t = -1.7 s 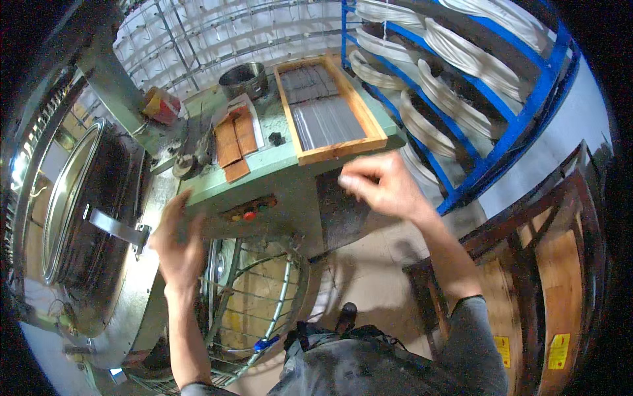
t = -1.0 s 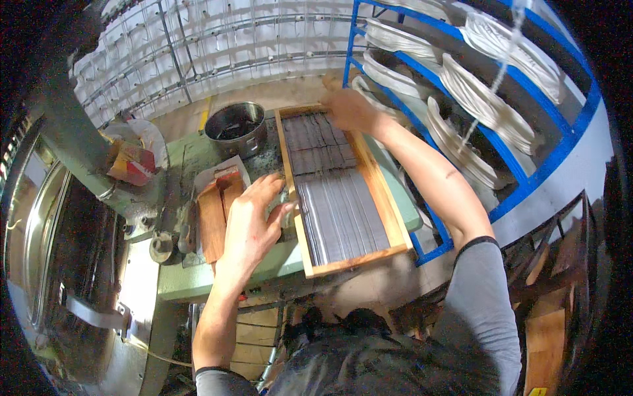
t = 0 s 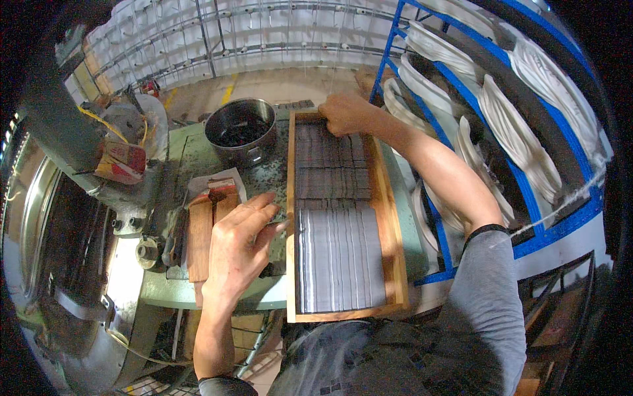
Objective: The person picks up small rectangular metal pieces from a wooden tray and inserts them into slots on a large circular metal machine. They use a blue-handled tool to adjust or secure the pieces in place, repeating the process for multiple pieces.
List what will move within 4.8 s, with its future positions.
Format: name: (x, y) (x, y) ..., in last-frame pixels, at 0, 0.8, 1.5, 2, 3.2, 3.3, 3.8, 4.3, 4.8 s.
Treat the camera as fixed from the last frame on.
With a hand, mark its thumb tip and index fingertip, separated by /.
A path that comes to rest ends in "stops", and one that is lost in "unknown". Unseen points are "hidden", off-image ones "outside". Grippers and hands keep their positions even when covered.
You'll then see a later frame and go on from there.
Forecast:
stack of thin flat metal needles: (281, 225) (284, 218) (285, 219) (283, 226) (253, 266) (253, 268) (255, 247) (258, 241) (259, 242)
left hand: (274, 227)/(273, 206) (278, 229)/(275, 211) (280, 229)/(278, 211) (276, 236)/(275, 216) (262, 279)/(250, 251) (265, 281)/(253, 253) (273, 267)/(258, 238) (279, 262)/(265, 234) (280, 264)/(266, 237)
right hand: (336, 122)/(333, 114) (351, 122)/(345, 114) (350, 121)/(350, 116) (356, 116)/(357, 117) (341, 121)/(341, 115) (339, 119)/(339, 113) (340, 119)/(332, 110) (338, 119)/(341, 116) (338, 120)/(340, 117)

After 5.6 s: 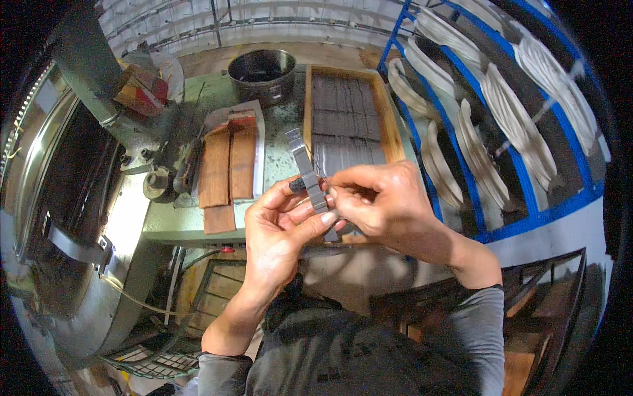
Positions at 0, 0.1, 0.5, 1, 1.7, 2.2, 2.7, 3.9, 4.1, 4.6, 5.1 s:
stack of thin flat metal needles: (313, 185) (319, 200) (297, 267) (249, 329) (146, 346) (157, 356) (154, 344) (134, 365) (134, 364) (139, 376) (144, 380)
blue-handled air blow gun: hidden hidden (215, 357) (215, 357) (212, 360) (230, 366) (206, 389) (174, 360) stops
left hand: (329, 213)/(316, 179) (335, 228)/(322, 193) (313, 284)/(300, 256) (261, 350)/(253, 323) (154, 358)/(146, 342) (164, 365)/(154, 351) (163, 352)/(152, 340) (137, 372)/(139, 363) (134, 368)/(137, 360) (140, 379)/(142, 371) (147, 385)/(147, 377)
right hand: (339, 193)/(337, 191) (340, 210)/(337, 208) (317, 282)/(315, 271) (243, 318)/(231, 290) (215, 363)/(220, 343) (225, 362)/(226, 356) (198, 384)/(213, 385) (125, 358)/(128, 352) (126, 357)/(127, 349) (128, 363)/(135, 361) (132, 368)/(139, 367)

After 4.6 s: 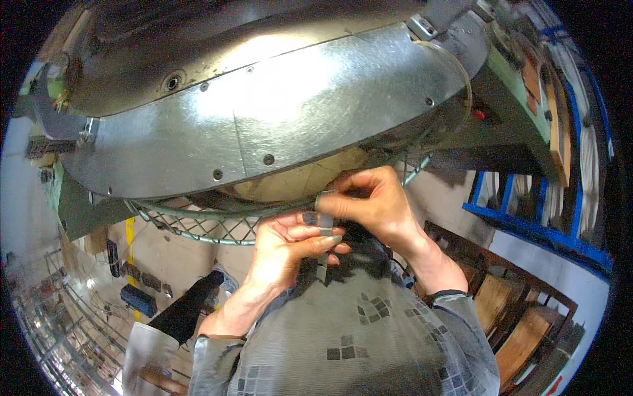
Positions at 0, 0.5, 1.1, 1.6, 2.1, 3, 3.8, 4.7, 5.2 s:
stack of thin flat metal needles: (325, 232) (336, 240) (329, 245) (321, 240) (321, 242) (308, 227) (323, 222) (373, 222) (360, 200)
left hand: (328, 238)/(329, 222) (333, 251)/(332, 234) (325, 252)/(328, 238) (319, 246)/(319, 231) (319, 247)/(320, 234) (312, 233)/(310, 215) (331, 247)/(329, 223) (370, 248)/(373, 221) (353, 216)/(361, 190)
right hand: (324, 202)/(323, 202) (332, 214)/(334, 214) (330, 218)/(334, 218) (320, 211)/(325, 212) (319, 212)/(327, 211) (307, 209)/(304, 201) (320, 194)/(313, 190) (377, 193)/(371, 178) (409, 169)/(411, 147)

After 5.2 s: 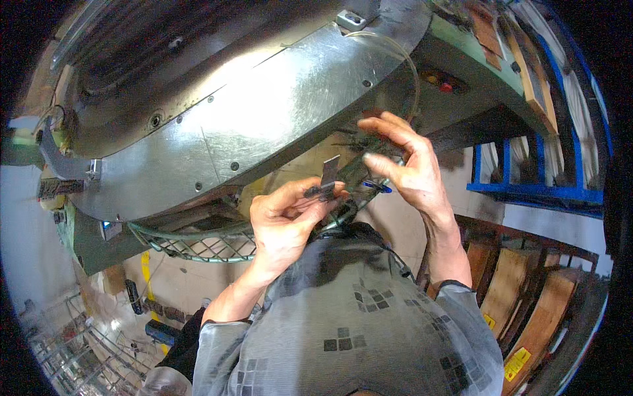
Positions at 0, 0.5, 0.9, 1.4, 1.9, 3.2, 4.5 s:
stack of thin flat metal needles: (327, 188) (247, 78) (199, 15) (192, 10) (185, 16) (180, 3) hidden
left hand: (325, 204)/(326, 179) (276, 111)/(263, 75) (189, 2)/(182, 1) (186, 5)/outside (181, 9)/(181, 0) (182, 2)/outside (175, 30)/(179, 26)
right hand: (371, 152)/(369, 131) (281, 131)/(257, 104) (224, 47)/(220, 43) (209, 30)/(214, 32) (217, 14)/(221, 21) (203, 29)/(208, 35) (219, 13)/(224, 19)

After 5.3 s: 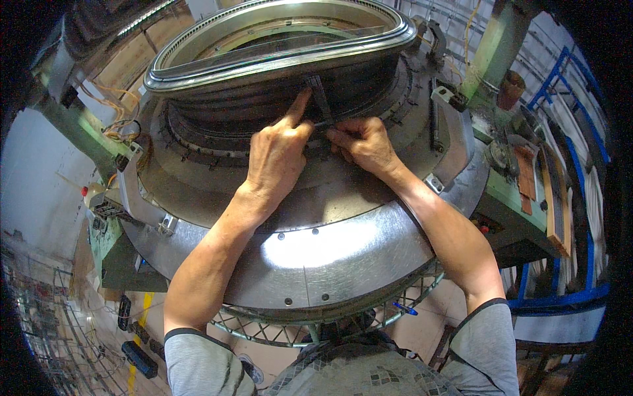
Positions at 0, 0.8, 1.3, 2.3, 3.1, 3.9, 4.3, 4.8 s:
small bunch of thin metal needles: (321, 101) (322, 101) (324, 101) (324, 101) (325, 102) (326, 103) (320, 117) (314, 97)
left hand: (293, 138)/(300, 134) (289, 141)/(298, 138) (293, 140)/(304, 135) (291, 140)/(307, 134) (293, 139)/(307, 132) (293, 138)/(310, 129) (291, 134)/(301, 119) (278, 116)/(282, 112)
right hand: (329, 136)/(329, 138) (329, 134)/(329, 137) (332, 135)/(330, 137) (329, 131)/(332, 139) (331, 134)/(331, 135) (333, 133)/(330, 132) (335, 150)/(341, 151) (309, 109)/(319, 112)

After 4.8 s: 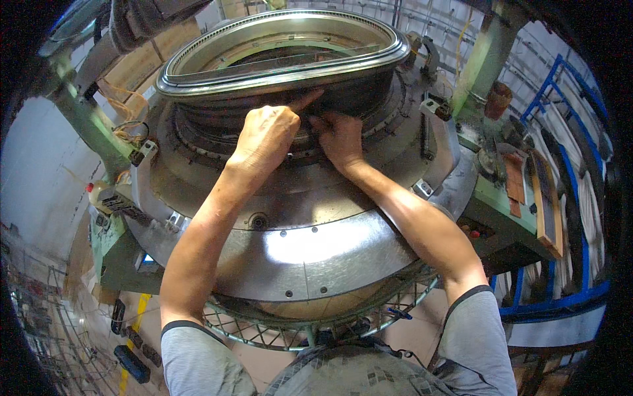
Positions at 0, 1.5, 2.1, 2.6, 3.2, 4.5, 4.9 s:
left hand: (282, 125)/(286, 121) (274, 120)/(312, 85) (276, 127)/(292, 114) (323, 122)/(323, 119) (319, 125)/(317, 116) (307, 142)/(319, 131) (308, 141)/(321, 130)
right hand: (310, 120)/(319, 123) (315, 114)/(307, 110) (334, 103)/(322, 99) (333, 152)/(333, 155) (341, 138)/(342, 147) (339, 139)/(341, 143) (339, 138)/(339, 143)

